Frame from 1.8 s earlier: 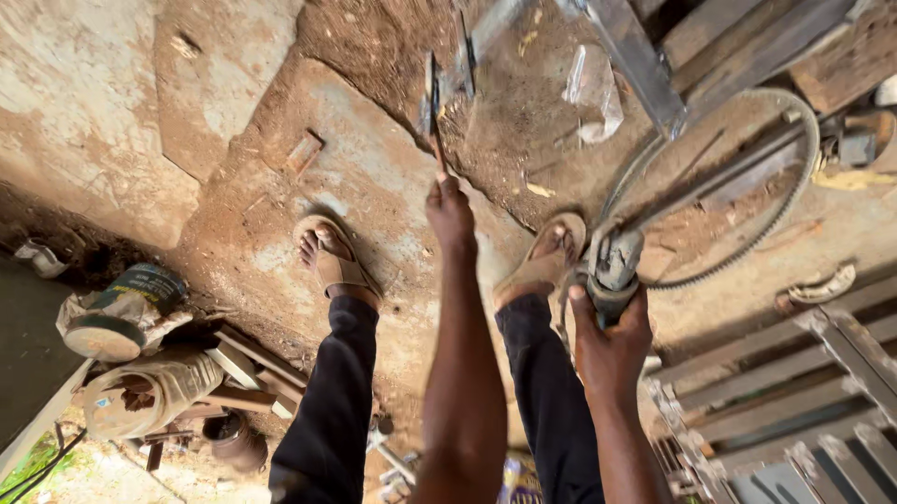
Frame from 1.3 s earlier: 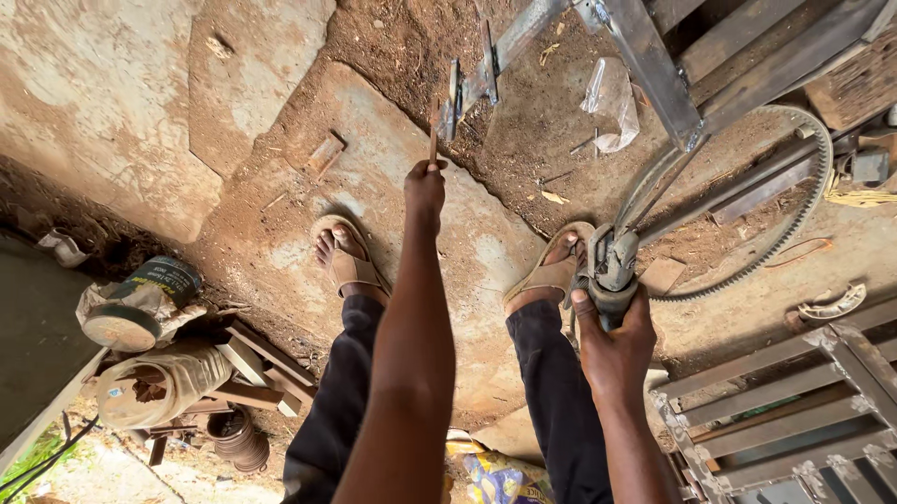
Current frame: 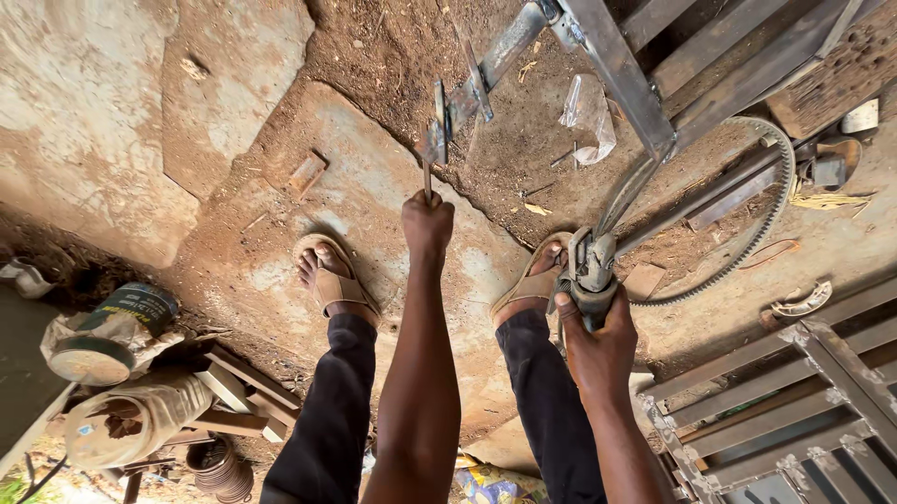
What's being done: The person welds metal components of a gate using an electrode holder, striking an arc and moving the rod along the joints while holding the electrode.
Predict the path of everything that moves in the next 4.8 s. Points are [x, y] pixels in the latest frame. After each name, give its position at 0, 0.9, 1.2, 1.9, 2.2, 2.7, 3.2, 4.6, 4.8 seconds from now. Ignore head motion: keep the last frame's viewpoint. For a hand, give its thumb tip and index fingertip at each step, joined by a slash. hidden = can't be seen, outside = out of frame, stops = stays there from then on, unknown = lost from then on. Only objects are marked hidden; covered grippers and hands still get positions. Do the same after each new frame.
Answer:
short rusty metal rod: [428, 182] [437, 203] [446, 200] [548, 80] [542, 54] [483, 151] [538, 55] [567, 9] [567, 5]
welding electrode holder with electrode: [593, 277] [641, 269] [659, 265] [684, 258] [681, 250] [653, 252] [633, 254] [626, 252] [624, 249]
hinged steel latch bracket: [484, 81] [500, 90] [519, 83] outside outside outside stops
left hand: [442, 213]/[439, 212] [460, 243]/[450, 248] [476, 237]/[464, 246] [580, 159]/[575, 163] [589, 138]/[585, 138] [507, 193]/[489, 190] [536, 125]/[536, 99] [555, 90]/[556, 53] [556, 88]/[555, 54]
right hand: [557, 294]/[592, 272] [601, 278]/[637, 265] [614, 277]/[661, 261] [638, 259]/[672, 249] [635, 258]/[670, 248] [609, 262]/[648, 251] [592, 265]/[624, 256] [584, 265]/[617, 255] [582, 265]/[617, 254]

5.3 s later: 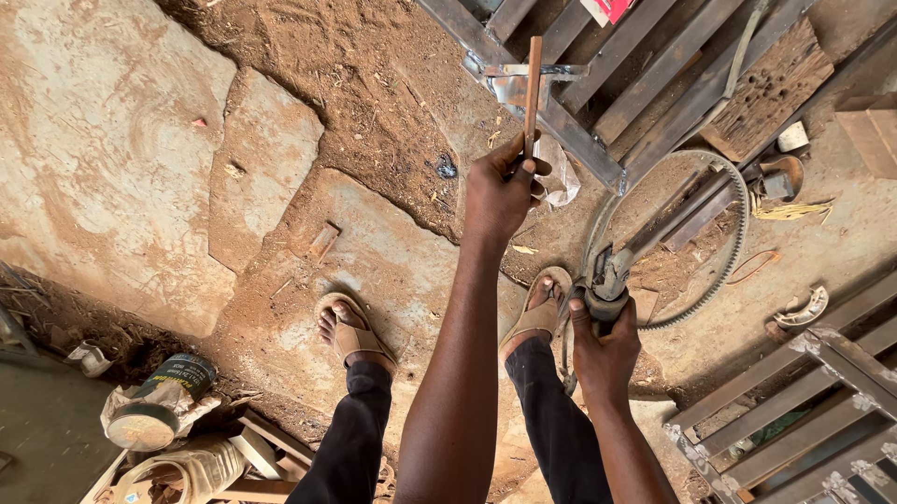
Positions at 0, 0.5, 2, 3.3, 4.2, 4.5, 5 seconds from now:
short rusty metal rod: [533, 95] [529, 96] [522, 103] [431, 322] [461, 163] [523, 84] [527, 7]
welding electrode holder with electrode: [607, 286] [606, 286] [607, 283] [581, 358] hidden outside [720, 501]
left hand: [533, 163]/[531, 136] [529, 162]/[525, 134] [526, 153]/[527, 133] [434, 366]/[439, 344] [473, 222]/[477, 198] [524, 152]/[537, 130] [527, 123]/[538, 67]
right hand: [572, 303]/[600, 289] [570, 302]/[600, 288] [569, 302]/[601, 288] [551, 380]/[575, 362] unknown

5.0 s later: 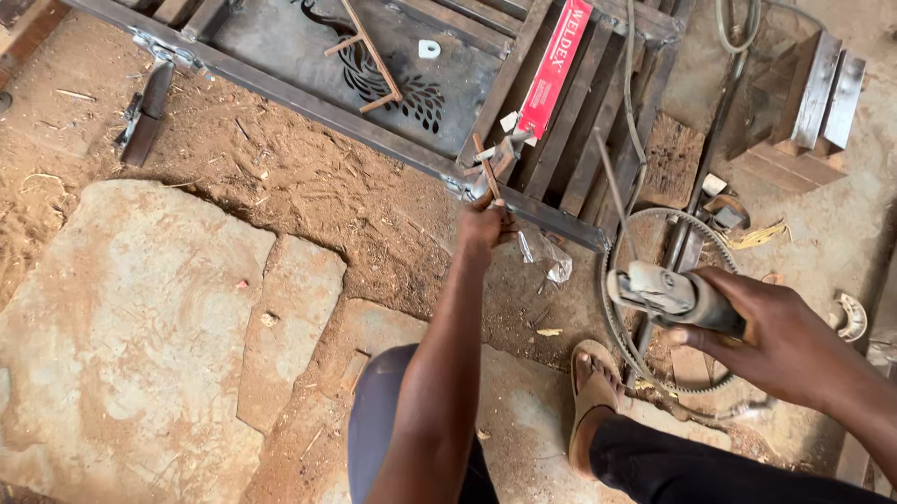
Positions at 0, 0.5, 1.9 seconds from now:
welding electrode holder with electrode: [680, 298] [676, 300] [657, 296]
right hand: [682, 348]/[686, 273] [676, 346]/[688, 280] [648, 341]/[675, 276]

